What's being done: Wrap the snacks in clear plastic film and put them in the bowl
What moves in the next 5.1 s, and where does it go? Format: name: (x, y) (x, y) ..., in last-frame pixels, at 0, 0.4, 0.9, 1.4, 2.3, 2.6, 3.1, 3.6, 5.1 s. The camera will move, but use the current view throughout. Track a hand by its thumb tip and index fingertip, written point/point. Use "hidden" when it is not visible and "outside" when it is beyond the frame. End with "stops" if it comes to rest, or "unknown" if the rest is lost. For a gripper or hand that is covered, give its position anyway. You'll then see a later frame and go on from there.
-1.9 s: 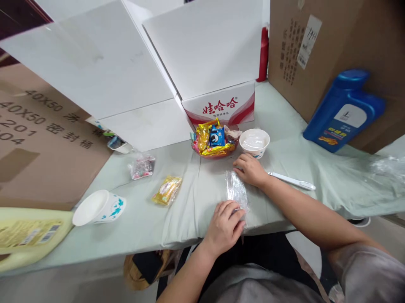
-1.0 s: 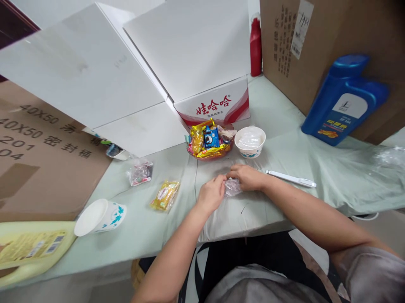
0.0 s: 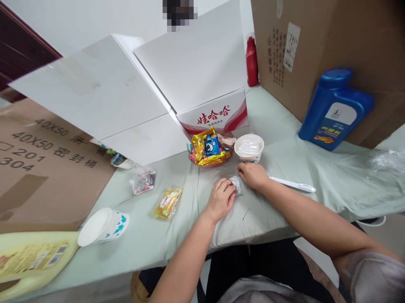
clear plastic film: (235, 183) (225, 173) hidden hidden hidden hidden hidden hidden hidden
yellow snack packet: (167, 203) (167, 203) (167, 203) (167, 203) (232, 189) (234, 189) (234, 190) (228, 181) (228, 195)
clear plastic film: (167, 203) (167, 203) (167, 203) (167, 203) (230, 187) (233, 188) (230, 189) (217, 184) (234, 215)
white utility knife: (293, 184) (293, 184) (293, 184) (293, 184) (282, 183) (283, 183) (286, 183) stops
left hand: (234, 193)/(237, 191) (222, 179)/(229, 177) (260, 148)/(252, 150) (204, 193)/(203, 183) (224, 183)/(223, 179) (233, 199)/(226, 180) (221, 187)/(219, 187) (202, 184)/(202, 178) (229, 212)/(227, 191)
right hand: (239, 173)/(238, 171) (237, 175)/(238, 172) (238, 175)/(236, 169) (238, 177)/(237, 173) (274, 180)/(272, 174) (246, 178)/(241, 176) (252, 174)/(252, 173) (238, 178)/(233, 179) (238, 199)/(223, 176)

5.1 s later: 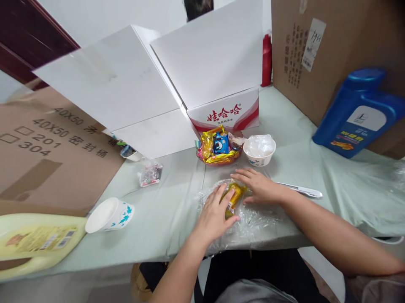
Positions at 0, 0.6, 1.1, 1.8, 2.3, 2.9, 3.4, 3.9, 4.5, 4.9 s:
yellow snack packet: (234, 196) (204, 136) (229, 127) stops
clear plastic film: (240, 217) (237, 216) (237, 215) (236, 219) (233, 210) (225, 207) (230, 210) (227, 201) (228, 200) (231, 205)
left hand: (235, 214)/(234, 192) (198, 142)/(197, 137) (233, 141)/(235, 142) (224, 207)/(219, 189) (195, 225)/(195, 217) (186, 246)/(191, 243) (185, 229)/(187, 227) (194, 197)/(194, 194) (212, 209)/(213, 196) (222, 232)/(218, 202)
right hand: (244, 201)/(231, 177) (244, 182)/(243, 184) (243, 188)/(240, 180) (241, 194)/(237, 184) (242, 182)/(241, 175) (272, 259)/(250, 227) (275, 210)/(270, 210) (262, 184)/(264, 179) (243, 203)/(242, 191) (251, 234)/(246, 200)

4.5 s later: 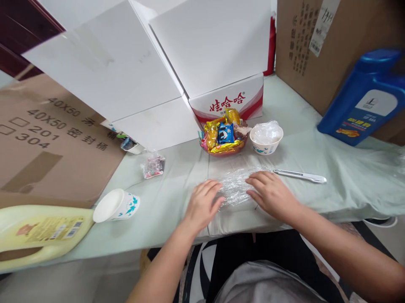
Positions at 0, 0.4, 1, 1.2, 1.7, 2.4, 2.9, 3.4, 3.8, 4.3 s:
clear plastic film: (235, 187) (237, 192) (246, 202) (246, 197) (242, 195) (262, 207) (252, 198) (249, 197) (249, 194) (246, 184)
left hand: (219, 196)/(219, 184) (228, 218)/(224, 191) (208, 220)/(212, 218) (209, 198)/(211, 195) (224, 205)/(220, 186) (247, 215)/(247, 200) (240, 222)/(253, 217) (239, 218)/(243, 204) (245, 218)/(252, 215) (236, 180)/(239, 180)
right hand: (249, 190)/(247, 179) (256, 219)/(251, 188) (290, 213)/(283, 208) (286, 196)/(283, 192) (263, 213)/(261, 189) (302, 244)/(290, 243) (246, 183)/(239, 178) (238, 180)/(237, 173) (245, 173)/(244, 170) (250, 181)/(244, 183)

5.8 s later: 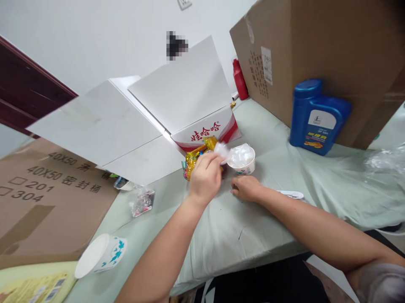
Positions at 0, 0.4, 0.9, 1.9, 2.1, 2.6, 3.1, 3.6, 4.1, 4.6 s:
red and brown snack packet: (142, 203) (142, 203) (138, 206) (201, 215) (211, 219) (222, 215) (221, 213) (205, 144) stops
clear plastic film: (142, 201) (142, 201) (137, 204) (199, 212) (210, 216) (220, 213) (223, 207) (211, 211) (219, 204) (219, 210)
white utility knife: (289, 194) (289, 194) (289, 194) (289, 194) (289, 194) (247, 190) (248, 192) (267, 177) stops
left hand: (220, 166)/(227, 160) (257, 159)/(249, 161) (163, 193)/(160, 187) (192, 209)/(190, 203) (204, 220)/(207, 217) (216, 228)/(216, 215) (214, 226)/(203, 213) (178, 237)/(171, 235) (198, 221)/(198, 210) (196, 235)/(202, 223)
right hand: (233, 191)/(233, 188) (235, 192)/(233, 185) (234, 191)/(234, 188) (235, 194)/(234, 191) (239, 194)/(236, 190) (251, 193)/(249, 192) (250, 195)/(246, 194) (227, 203)/(220, 186) (231, 183)/(229, 181) (236, 229)/(218, 203)

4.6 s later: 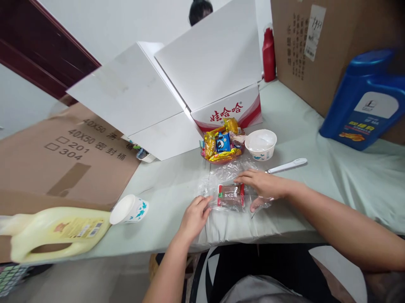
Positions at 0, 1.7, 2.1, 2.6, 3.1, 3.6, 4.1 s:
clear plastic film: (232, 190) (231, 207) (231, 214) (228, 214) (229, 214) (241, 209) (239, 200)
left hand: (209, 208)/(215, 199) (236, 116)/(227, 121) (240, 164)/(240, 164) (191, 193)/(194, 189) (204, 262)/(205, 249) (197, 220)/(197, 212) (207, 198)/(203, 193)
right hand: (249, 209)/(233, 183) (245, 192)/(239, 184) (245, 198)/(236, 179) (241, 201)/(236, 175) (288, 248)/(270, 218) (289, 208)/(284, 194) (273, 183)/(276, 173)

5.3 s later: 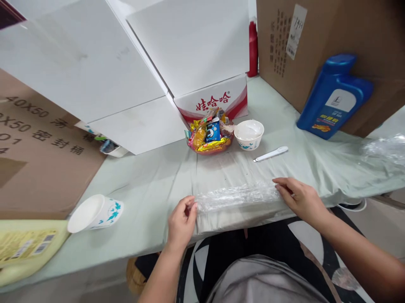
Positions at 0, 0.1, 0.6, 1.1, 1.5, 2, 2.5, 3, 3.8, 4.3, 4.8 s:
clear plastic film: (237, 198) (235, 196) (232, 195) (245, 203) (237, 191) (239, 195) (238, 196) (238, 195) (232, 181) (225, 181) hidden
left hand: (195, 204)/(194, 199) (198, 198)/(195, 193) (225, 215)/(218, 191) (241, 219)/(237, 203) (242, 234)/(253, 218) (240, 227)/(246, 212) (239, 220)/(241, 210) (246, 224)/(243, 208) (221, 179)/(223, 178) (207, 173)/(207, 173) (207, 174)/(209, 174)
right hand: (279, 186)/(272, 183) (272, 182)/(269, 179) (246, 222)/(240, 191) (291, 215)/(282, 214) (260, 200)/(255, 205) (225, 178)/(222, 177) (226, 175)/(223, 171) (238, 191)/(234, 185) (236, 168)/(230, 168) (231, 182)/(229, 186) (243, 147)/(243, 135)

